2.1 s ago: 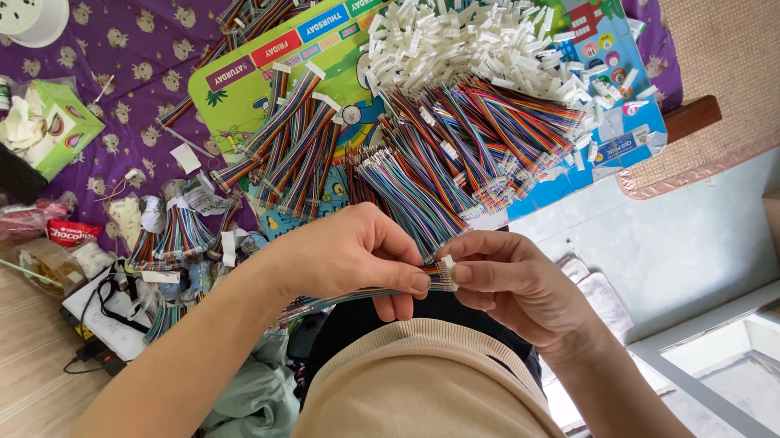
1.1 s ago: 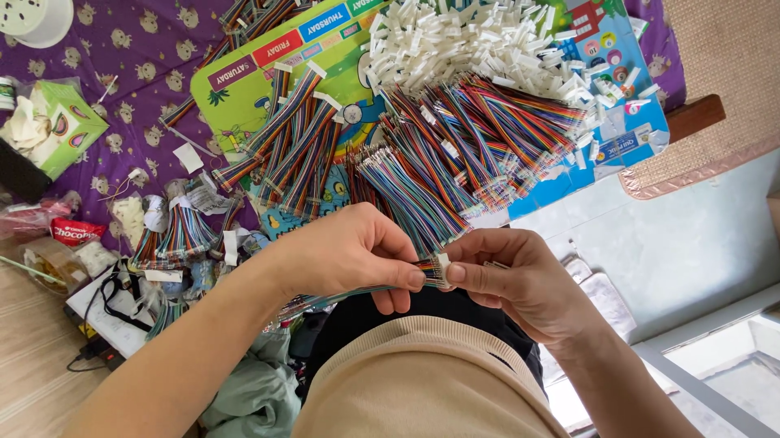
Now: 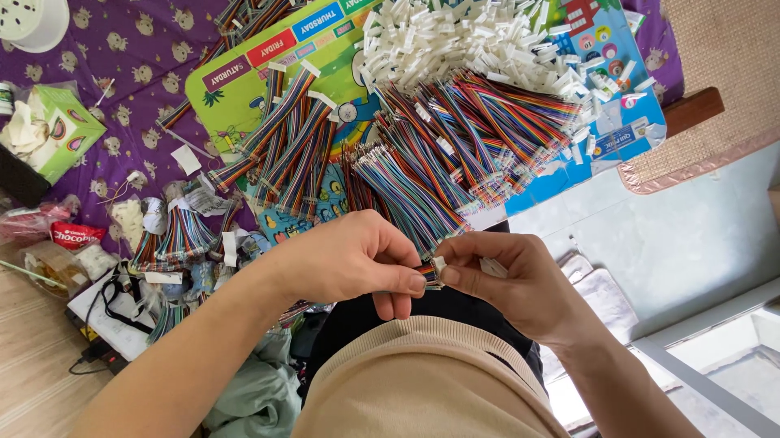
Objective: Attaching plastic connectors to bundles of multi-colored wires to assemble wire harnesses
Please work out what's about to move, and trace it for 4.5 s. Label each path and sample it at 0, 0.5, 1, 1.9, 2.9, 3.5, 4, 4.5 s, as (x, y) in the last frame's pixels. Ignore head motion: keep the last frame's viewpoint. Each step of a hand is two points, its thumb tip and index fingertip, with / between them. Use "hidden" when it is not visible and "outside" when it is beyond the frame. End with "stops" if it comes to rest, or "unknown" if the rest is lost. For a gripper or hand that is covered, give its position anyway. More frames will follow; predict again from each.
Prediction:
rainbow ribbon cable: (422, 277) (432, 280) (440, 280) (437, 282) (424, 261) (418, 265) (408, 254) (433, 249)
white plastic connector: (439, 268) (449, 277) (455, 278) (450, 282) (438, 261) (432, 264) (435, 252) (454, 249)
left hand: (417, 284)/(428, 301) (427, 286)/(434, 305) (430, 280)/(434, 309) (426, 286)/(433, 315) (422, 274)/(427, 298) (413, 273)/(415, 304) (415, 255)/(411, 279) (426, 258)/(425, 246)
right hand: (439, 270)/(433, 262) (453, 282)/(444, 274) (459, 282)/(450, 274) (455, 286)/(445, 276) (437, 265)/(434, 254) (430, 267)/(428, 258) (434, 257)/(431, 245) (454, 252)/(449, 246)

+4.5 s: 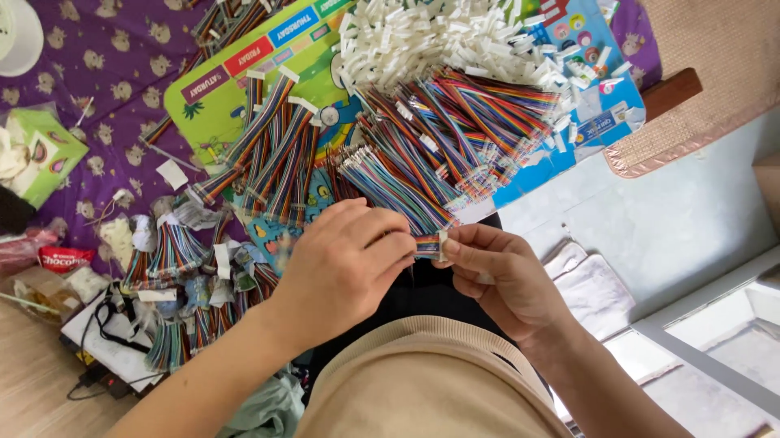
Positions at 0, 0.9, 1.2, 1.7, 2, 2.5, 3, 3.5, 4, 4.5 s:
rainbow ribbon cable: (420, 247) (412, 235) (294, 131) hidden hidden hidden hidden hidden hidden hidden
white plastic connector: (442, 246) (433, 232) (298, 86) hidden hidden hidden hidden hidden hidden hidden
rainbow ribbon cable: hidden hidden hidden hidden hidden (424, 200) (437, 195) (430, 182) (443, 193) (464, 286)
left hand: (413, 256)/(411, 245) (409, 241)/(404, 239) (317, 133)/(299, 105) (359, 231)/(342, 208) (357, 229)/(341, 203) (353, 224)/(327, 198) (349, 226)/(341, 215) (463, 212)/(458, 228) (471, 214)/(481, 213) (503, 236)/(502, 242)
right hand: (442, 248)/(437, 243) (441, 237)/(437, 240) (431, 231)/(458, 218) (442, 238)/(460, 230) (434, 240)/(458, 225) (460, 215)/(463, 224) (462, 210)/(471, 221) (459, 242)/(437, 243) (473, 256)/(496, 280) (498, 208)/(473, 220)

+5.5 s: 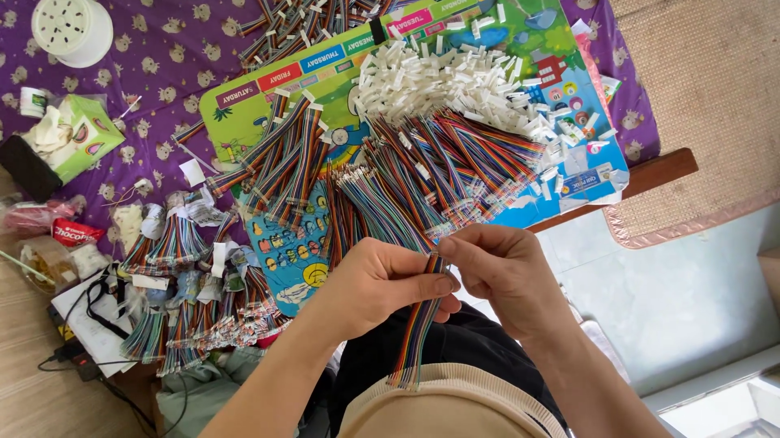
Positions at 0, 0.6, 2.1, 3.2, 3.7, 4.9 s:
rainbow ribbon cable: (419, 319) (409, 319) (404, 320) (407, 325) (397, 305) (396, 315)
left hand: (451, 289)/(456, 296) (450, 294)/(451, 296) (437, 289)/(444, 290) (442, 297)/(447, 297) (439, 264)/(447, 260) (444, 283)/(448, 287)
right hand: (445, 246)/(439, 255) (430, 241)/(425, 262) (442, 244)/(435, 280) (411, 259)/(399, 257) (449, 222)/(431, 260) (440, 232)/(432, 251)

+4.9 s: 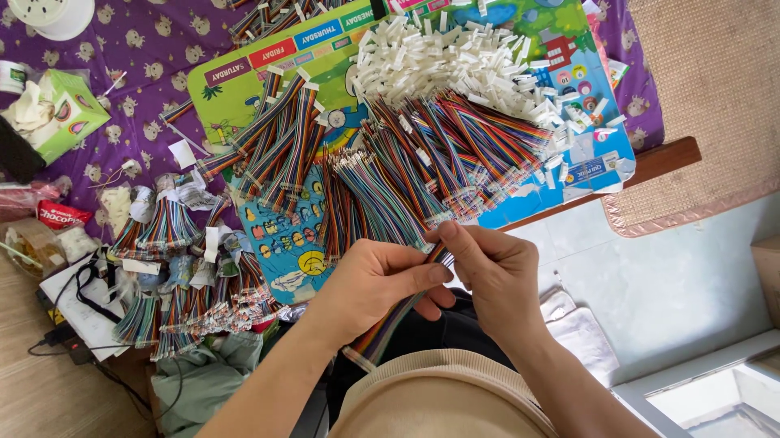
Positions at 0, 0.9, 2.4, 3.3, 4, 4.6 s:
rainbow ribbon cable: (396, 309) (398, 292) (368, 313) (367, 315) (367, 312) (386, 318)
white plastic connector: hidden (484, 276) (452, 285) (454, 291) (451, 289) (459, 290)
left hand: (447, 277)/(450, 281) (436, 254)/(444, 259) (432, 303)/(429, 315) (432, 300)/(437, 312) (433, 304)/(439, 313) (450, 292)/(457, 294)
right hand: (443, 223)/(434, 243) (460, 251)/(449, 220) (458, 291)/(445, 272) (459, 295)/(447, 278) (456, 295)/(444, 278) (454, 264)/(435, 265)

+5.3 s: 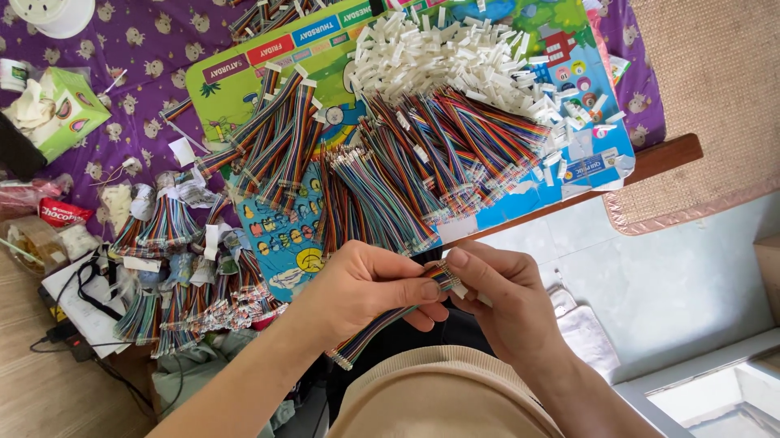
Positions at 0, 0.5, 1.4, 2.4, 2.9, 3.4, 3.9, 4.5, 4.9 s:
rainbow ribbon cable: (390, 314) (387, 311) (369, 322) (353, 313) (423, 279) (418, 277) (361, 275) (274, 156) hidden
white plastic connector: (458, 288) (452, 283) (448, 291) (444, 295) (439, 277) (436, 274) (439, 267) (301, 132) hidden
left hand: (436, 289)/(449, 291) (434, 284)/(446, 284) (431, 314)/(431, 324) (423, 311)/(419, 323) (430, 293)/(423, 308) (428, 282)/(413, 307) (419, 281)/(408, 280) (295, 149)/(288, 147) (309, 188)/(292, 167)
right hand: (450, 257)/(465, 293) (464, 255)/(441, 281) (456, 296)/(445, 287) (450, 300)/(438, 289) (441, 282)/(439, 277) (441, 280)/(438, 273) (444, 274)/(440, 266) (492, 152)/(484, 161) (436, 55)/(465, 37)

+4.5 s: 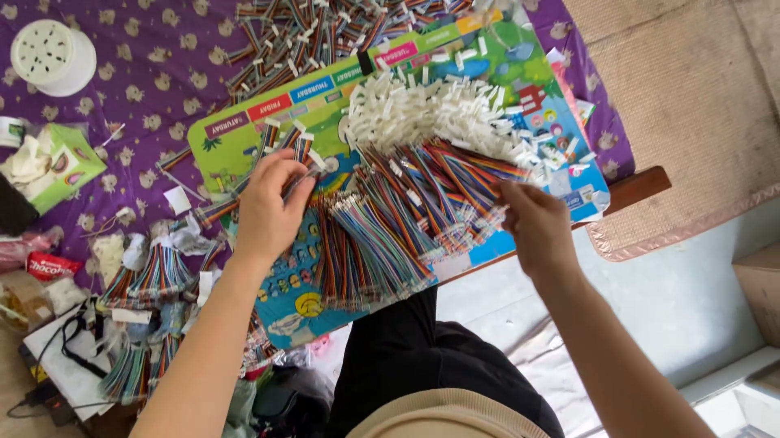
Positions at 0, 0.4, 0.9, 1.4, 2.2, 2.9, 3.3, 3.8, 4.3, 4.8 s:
handful of white plastic connectors: hidden (483, 99) (485, 85) (531, 80) (501, 167) (454, 284) (452, 296) (453, 327) (485, 276) (493, 290)
rainbow ribbon cable: hidden hidden hidden hidden (383, 195) (429, 167) (412, 192) (398, 225) (411, 316) (402, 313)
left hand: (311, 176)/(303, 174) (320, 213)/(304, 192) (328, 196)/(314, 177) (330, 200)/(318, 184) (370, 209)/(372, 194) (423, 247)/(419, 223) (440, 251)/(452, 242) (395, 192)/(414, 198) (457, 279)/(456, 289) (449, 283)/(447, 284)
right hand: (502, 182)/(494, 189) (444, 86)/(471, 68) (460, 78)/(470, 79) (531, 47)/(517, 66) (517, 134)/(504, 119) (426, 252)/(432, 284) (428, 266)/(439, 296) (430, 295)/(411, 308) (447, 247)/(436, 248) (479, 239)/(444, 250)

